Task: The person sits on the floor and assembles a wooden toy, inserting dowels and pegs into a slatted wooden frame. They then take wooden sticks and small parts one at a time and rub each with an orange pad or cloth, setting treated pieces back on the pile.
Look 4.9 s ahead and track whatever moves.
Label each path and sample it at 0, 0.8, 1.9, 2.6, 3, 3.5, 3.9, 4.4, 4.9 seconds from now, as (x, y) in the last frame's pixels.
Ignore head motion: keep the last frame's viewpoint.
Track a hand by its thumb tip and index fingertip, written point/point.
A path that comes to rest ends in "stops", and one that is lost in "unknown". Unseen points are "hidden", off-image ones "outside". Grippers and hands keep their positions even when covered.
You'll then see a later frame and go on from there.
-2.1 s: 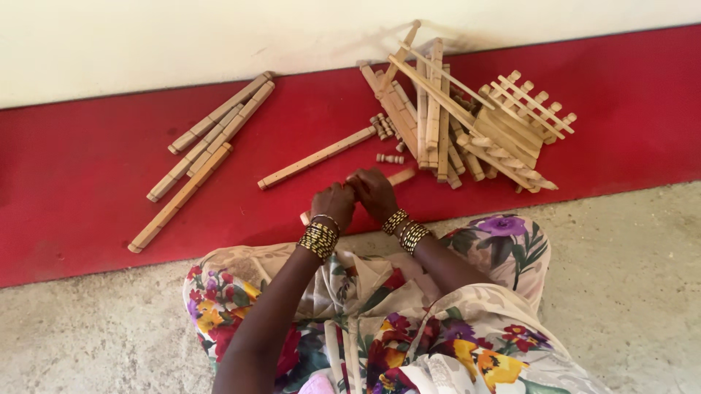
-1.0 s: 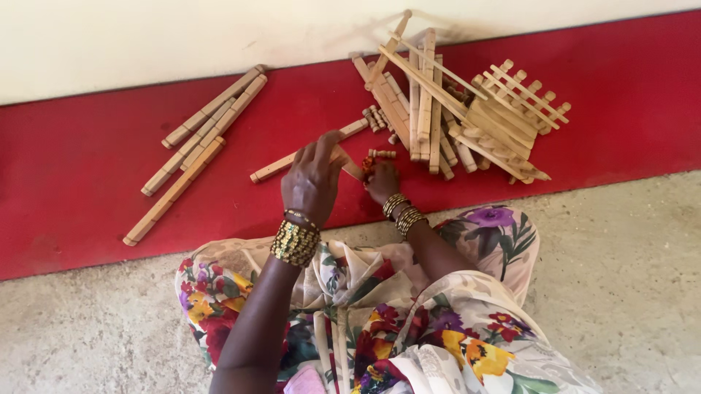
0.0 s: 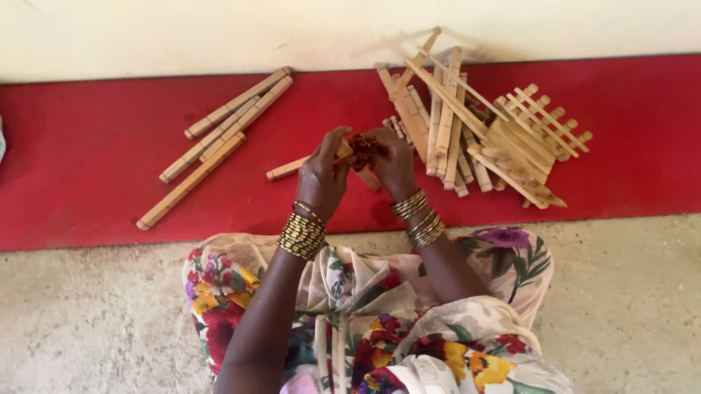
grooved wooden stick: (359, 166) (345, 156) (343, 161) (349, 160) (347, 163) (349, 166) (344, 164) (352, 164) (340, 155)
small stained orange cloth: (361, 150) (351, 149) (365, 166) (367, 161) (355, 159) (351, 148) (356, 166) (358, 168) (355, 162)
left hand: (346, 159)/(344, 129) (335, 140)/(331, 124) (330, 144)/(321, 134) (337, 153)/(328, 130) (347, 153)/(330, 139) (342, 154)/(330, 139) (342, 151)/(327, 137) (347, 152)/(340, 135) (333, 144)/(326, 126)
right hand: (367, 146)/(363, 136) (352, 161)/(349, 147) (356, 164)/(353, 150) (358, 163)/(356, 150) (355, 165)/(354, 145) (356, 161)/(354, 140) (351, 173)/(349, 153) (359, 173)/(349, 161) (351, 164)/(346, 148)

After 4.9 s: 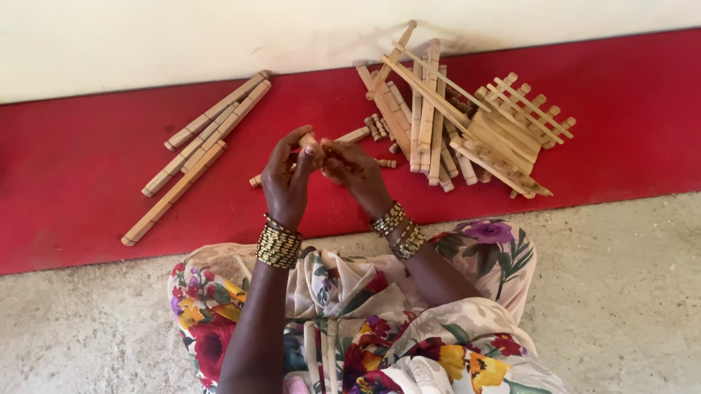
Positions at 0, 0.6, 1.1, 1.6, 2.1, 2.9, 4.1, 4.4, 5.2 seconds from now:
grooved wooden stick: (321, 159) (326, 160) (332, 162) (334, 162) (335, 161) (328, 160) (321, 169) stops
small stained orange cloth: (341, 163) (334, 155) (357, 150) (338, 144) (354, 161) hidden (339, 170) (320, 150) (323, 161)
left hand: (313, 148)/(305, 130) (321, 151)/(313, 134) (334, 160)/(326, 135) (333, 165)/(328, 141) (333, 161)/(333, 137) (325, 158)/(317, 133) (304, 155)/(294, 129) (309, 160)/(296, 135) (310, 158)/(299, 135)
right hand: (337, 165)/(331, 150) (338, 163)/(334, 144) (355, 152)/(354, 134) (350, 156)/(344, 137) (355, 158)/(342, 147) (341, 168)/(332, 150) (341, 173)/(333, 160) (339, 172)/(333, 154) (339, 175)/(331, 160)

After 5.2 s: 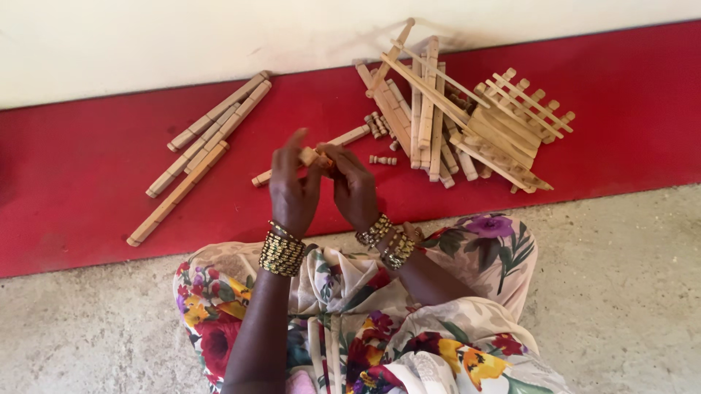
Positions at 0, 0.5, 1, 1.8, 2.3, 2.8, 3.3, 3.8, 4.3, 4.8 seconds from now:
grooved wooden stick: (322, 165) (311, 166) (317, 167) (315, 171) (314, 168) (310, 167) (320, 173) (322, 170) (333, 177) (329, 171)
small stained orange cloth: (324, 160) (328, 172) (341, 171) (344, 179) (323, 162) (330, 174) (338, 178) (324, 168) (339, 157) (333, 150)
left hand: (312, 157)/(300, 134) (300, 148)/(289, 143) (302, 149)/(285, 130) (293, 149)/(282, 140) (303, 151)/(295, 137) (293, 152)/(286, 135) (299, 153)/(296, 138) (310, 156)/(305, 135) (316, 161)/(310, 143) (318, 159)/(310, 135)
right hand: (340, 173)/(333, 159) (329, 182)/(329, 161) (341, 178)/(329, 165) (342, 182)/(338, 180) (340, 176)/(332, 159) (336, 178)/(329, 166) (332, 186)/(327, 180) (334, 174)/(331, 160) (338, 168)/(331, 158) (336, 169)/(331, 148)

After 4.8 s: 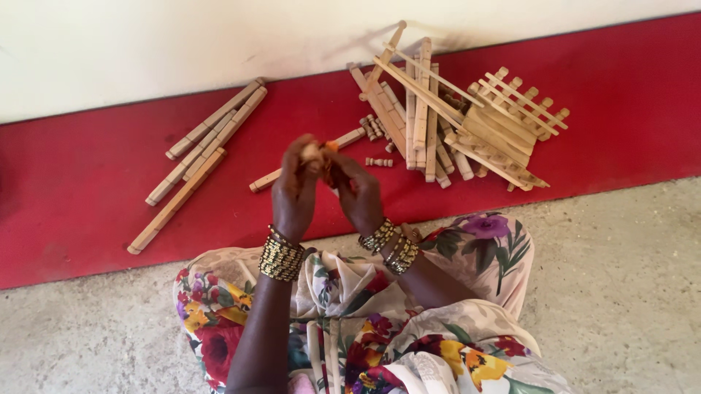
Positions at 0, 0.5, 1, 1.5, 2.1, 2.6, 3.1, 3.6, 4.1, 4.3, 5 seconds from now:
grooved wooden stick: (325, 175) (331, 183) (328, 180) (316, 174) (289, 185) (301, 170) (320, 178) (330, 187) (356, 189) (352, 189) (341, 182)
small stained orange cloth: (330, 154) (341, 176) (328, 162) (321, 169) (321, 199) (335, 186) (325, 181) (347, 175) (362, 160) (364, 169) (355, 164)
left hand: (314, 163)/(305, 140) (319, 166)/(315, 143) (319, 167)/(317, 139) (308, 167)/(298, 145) (254, 157)/(266, 158) (263, 152)/(261, 141) (306, 161)/(315, 154) (294, 158)/(305, 154) (348, 171)/(350, 146) (348, 171)/(343, 142) (340, 157)/(337, 145)
right hand: (333, 172)/(327, 152) (336, 172)/(330, 159) (336, 169)/(329, 155) (327, 178)/(329, 153) (324, 199)/(320, 185) (337, 190)/(333, 174) (331, 180)/(323, 166) (353, 167)/(344, 168) (371, 156)/(367, 145) (371, 165)/(375, 147) (347, 163)/(343, 148)

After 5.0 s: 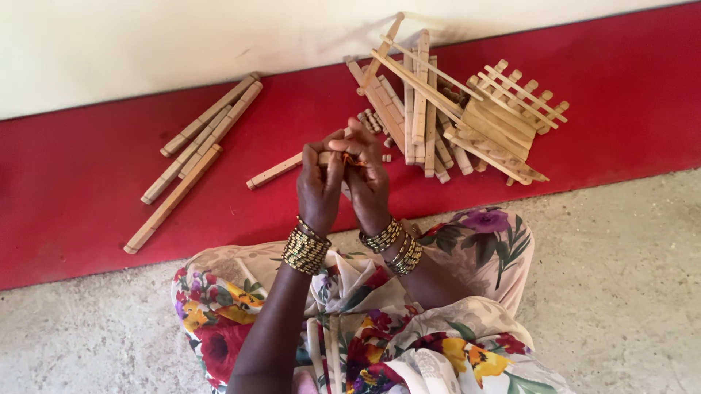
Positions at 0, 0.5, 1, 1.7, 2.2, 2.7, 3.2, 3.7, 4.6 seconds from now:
small stained orange cloth: (354, 160) (349, 155) (352, 168) (343, 162) (339, 156) (346, 165) (346, 151) (324, 150) (341, 160)
left hand: (338, 153)/(335, 141) (335, 156)/(331, 147) (312, 156)/(320, 135) (319, 154)/(331, 139) (321, 154)/(333, 139) (318, 149)/(335, 132) (319, 154)/(338, 137) (302, 163)/(329, 133) (298, 143)/(320, 138)
right hand: (345, 159)/(341, 144) (349, 164)/(347, 144) (343, 166)/(343, 157) (345, 168)/(341, 150) (344, 173)/(339, 159) (343, 170)/(343, 155) (351, 158)/(349, 138) (337, 170)/(334, 160) (348, 164)/(337, 152)

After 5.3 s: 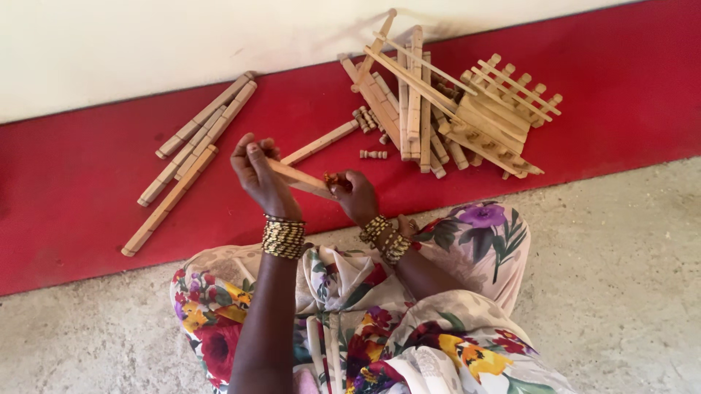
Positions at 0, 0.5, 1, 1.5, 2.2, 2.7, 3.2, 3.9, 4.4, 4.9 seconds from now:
small stained orange cloth: (335, 181) (328, 181) (341, 165) (336, 176) (343, 175) (319, 171) (345, 190) (348, 178) (307, 164) (310, 164)
left hand: (254, 145)/(258, 136) (266, 155)/(263, 153) (280, 149)/(276, 142) (253, 142)/(258, 144) (245, 149)/(270, 159) (244, 154)/(265, 152) (244, 153)/(261, 162) (240, 159)/(263, 166) (260, 158)/(297, 125) (267, 180)/(286, 141)
right hand: (328, 183)/(329, 173) (329, 180)/(326, 172) (336, 171)/(334, 161) (333, 176)/(328, 168) (337, 176)/(330, 172) (329, 179)/(323, 171) (333, 190)/(332, 193) (333, 176)/(331, 176) (320, 170)/(314, 159) (322, 174)/(316, 166)

